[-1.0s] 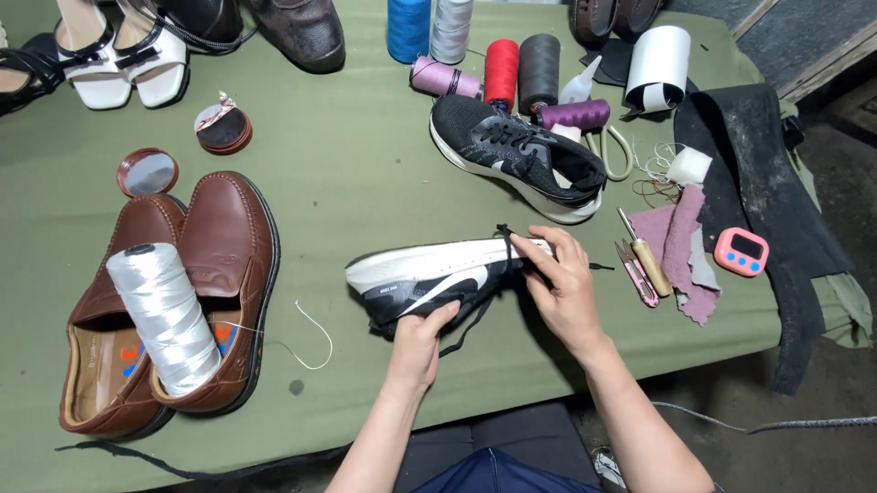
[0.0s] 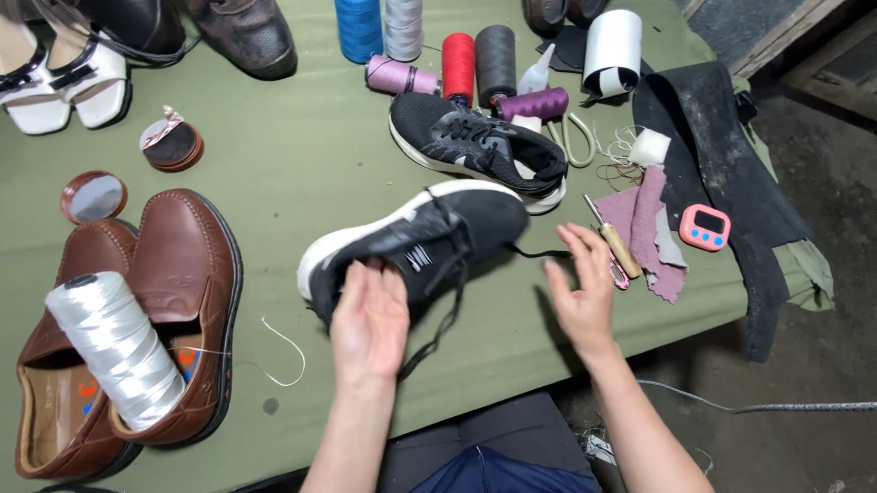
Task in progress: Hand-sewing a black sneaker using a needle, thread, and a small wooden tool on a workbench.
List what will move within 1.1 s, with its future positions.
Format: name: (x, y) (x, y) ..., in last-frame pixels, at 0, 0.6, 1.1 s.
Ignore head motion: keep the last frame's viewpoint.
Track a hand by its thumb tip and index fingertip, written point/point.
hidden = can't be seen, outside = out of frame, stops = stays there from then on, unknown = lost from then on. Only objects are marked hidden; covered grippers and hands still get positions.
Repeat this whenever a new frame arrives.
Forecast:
black sneaker with white sole: (415, 246) (396, 229) (396, 230)
left hand: (358, 261)/(362, 246) (405, 304)/(363, 213) (372, 269)/(357, 215)
right hand: (549, 263)/(561, 229) (602, 267)/(611, 244) (598, 257)/(604, 236)

